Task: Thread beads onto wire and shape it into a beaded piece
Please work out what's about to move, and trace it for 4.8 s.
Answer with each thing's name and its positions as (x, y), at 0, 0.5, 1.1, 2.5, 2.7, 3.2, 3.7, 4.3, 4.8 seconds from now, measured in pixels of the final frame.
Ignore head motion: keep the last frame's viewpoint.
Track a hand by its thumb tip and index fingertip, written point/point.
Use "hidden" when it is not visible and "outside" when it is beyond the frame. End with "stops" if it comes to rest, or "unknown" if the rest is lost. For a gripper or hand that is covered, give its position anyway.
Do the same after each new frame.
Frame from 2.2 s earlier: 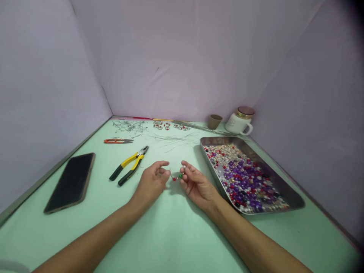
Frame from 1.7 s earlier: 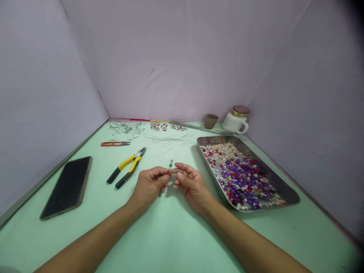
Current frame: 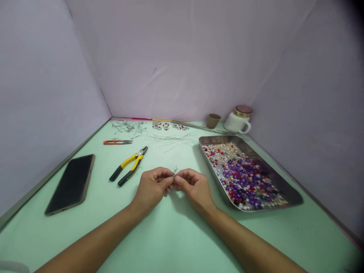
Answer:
wire with red, green and white beads: (174, 174) (173, 175) (174, 176) (175, 176) (182, 167) (175, 174) stops
left hand: (175, 178)/(175, 179) (174, 177)/(174, 180) (173, 178)/(173, 181) (172, 176)/(174, 178) (165, 167)/(166, 166) (169, 168)/(172, 172) (170, 172)/(170, 175) (168, 170)/(172, 170) (169, 169)/(174, 170)
right hand: (175, 178)/(176, 179) (174, 180)/(175, 180) (175, 179)/(175, 179) (178, 173)/(178, 173) (187, 165)/(187, 165) (182, 170)/(180, 168) (181, 170)/(179, 171) (181, 170)/(178, 167) (182, 170)/(179, 166)

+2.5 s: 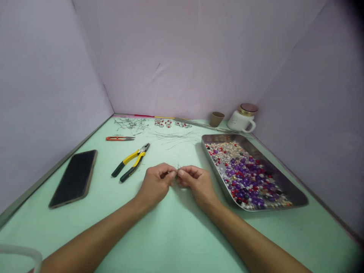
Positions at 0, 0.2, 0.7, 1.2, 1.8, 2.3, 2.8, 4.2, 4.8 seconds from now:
wire with red, green and white beads: (177, 173) (184, 165) (177, 171) (177, 174) (177, 172) (178, 171) (179, 172) (175, 175) (176, 171)
left hand: (174, 173)/(176, 175) (167, 164)/(168, 163) (172, 165)/(174, 169) (172, 169)/(173, 172) (171, 167)/(174, 167) (172, 166)/(176, 167) (175, 171)/(176, 169) (175, 170)/(174, 175) (171, 165)/(171, 170)
right hand: (180, 170)/(180, 170) (190, 162)/(189, 162) (184, 167)/(182, 165) (184, 167)/(181, 168) (184, 168)/(181, 164) (184, 168)/(182, 164) (185, 166)/(182, 163) (178, 179)/(174, 178) (188, 164)/(183, 161)

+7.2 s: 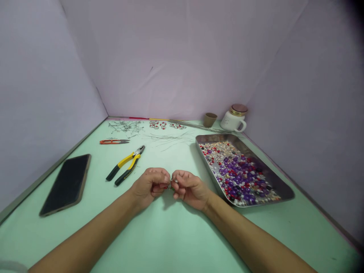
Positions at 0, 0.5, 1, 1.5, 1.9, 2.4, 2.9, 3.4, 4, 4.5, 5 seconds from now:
wire with red, green and white beads: (173, 182) (173, 180) (178, 173) (186, 171) (187, 168) (189, 169) (187, 167) (189, 164) (186, 166) (185, 165) (182, 169)
orange thread snips: (114, 142) (114, 142) (114, 142) (120, 142) (124, 142) (152, 168) (161, 178) (158, 174) (162, 174) (163, 177) (148, 169)
left hand: (167, 181)/(165, 182) (167, 180)/(165, 182) (172, 172)/(171, 175) (125, 142)/(126, 138) (121, 147)/(122, 144) (156, 175)/(151, 175) (163, 186)/(163, 185) (156, 181)/(153, 186) (163, 178)/(165, 178) (164, 182)/(167, 185) (161, 175)/(157, 177)
right hand: (176, 177)/(175, 181) (178, 174)/(176, 179) (170, 178)/(177, 175) (174, 171)/(179, 171) (178, 166)/(177, 168) (178, 167)/(178, 170) (177, 167)/(176, 169) (182, 162)/(180, 170) (178, 167)/(180, 168) (178, 168)/(180, 166) (176, 173)/(175, 171)

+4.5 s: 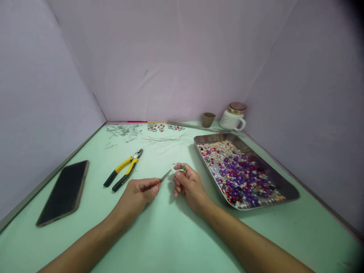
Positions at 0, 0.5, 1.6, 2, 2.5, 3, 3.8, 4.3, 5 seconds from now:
wire with red, green and white beads: (183, 168) (179, 173) (175, 177) (176, 176) (185, 170) (182, 172) stops
orange thread snips: (159, 182) (143, 174) (148, 173) (149, 172) (159, 182) (159, 181) (159, 181) (159, 181) (155, 182)
left hand: (161, 187)/(165, 189) (158, 180)/(155, 181) (160, 181)/(157, 184) (159, 177)/(160, 175) (163, 184)/(167, 186) (162, 186)/(164, 181) (162, 185)/(164, 182) (162, 185)/(165, 184) (157, 187)/(163, 181)
right hand: (175, 171)/(177, 169) (173, 177)/(172, 175) (164, 182)/(167, 187) (166, 181)/(169, 185) (174, 172)/(176, 175) (172, 175)/(174, 179) (171, 175)/(173, 179) (171, 174)/(173, 179) (174, 178)/(174, 184)

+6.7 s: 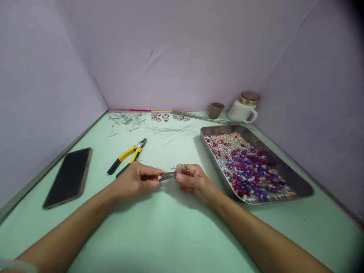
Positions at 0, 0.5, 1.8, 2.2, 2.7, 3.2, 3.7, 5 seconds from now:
wire with red, green and white beads: (184, 168) (183, 171) (187, 162) (190, 158) (186, 169) (170, 173) (173, 172) (168, 181)
orange thread snips: (162, 177) (162, 181) (158, 166) (157, 164) (154, 162) stops
left hand: (162, 185)/(168, 185) (161, 191)/(169, 189) (162, 172)/(165, 169) (161, 167)/(163, 159) (175, 177)/(181, 173) (163, 167)/(162, 172) (165, 168)/(170, 167) (166, 170)/(169, 176)
right hand: (177, 177)/(179, 181) (177, 183)/(176, 184) (178, 166)/(179, 171) (182, 160)/(179, 161) (181, 163)/(170, 155) (181, 161)/(171, 165) (180, 163)/(178, 166) (174, 175)/(171, 175)

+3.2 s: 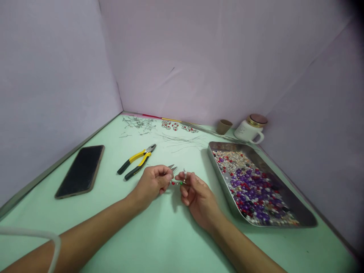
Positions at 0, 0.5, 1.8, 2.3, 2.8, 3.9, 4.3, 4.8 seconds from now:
wire with red, green and white beads: (180, 182) (182, 181) (178, 189) (182, 186) (181, 184) (179, 193) (183, 197) (180, 182)
left hand: (174, 175)/(172, 179) (175, 176)/(180, 176) (177, 179)/(178, 185) (178, 189)/(182, 185) (181, 189)/(182, 188) (171, 200)/(173, 209) (174, 202)/(180, 209) (179, 185)/(177, 187)
right hand: (192, 172)/(181, 174) (191, 173)/(187, 176) (183, 185)/(180, 184) (187, 183)/(184, 183) (187, 184)/(185, 182) (181, 190)/(181, 194) (182, 194)/(185, 197) (185, 182)/(186, 188)

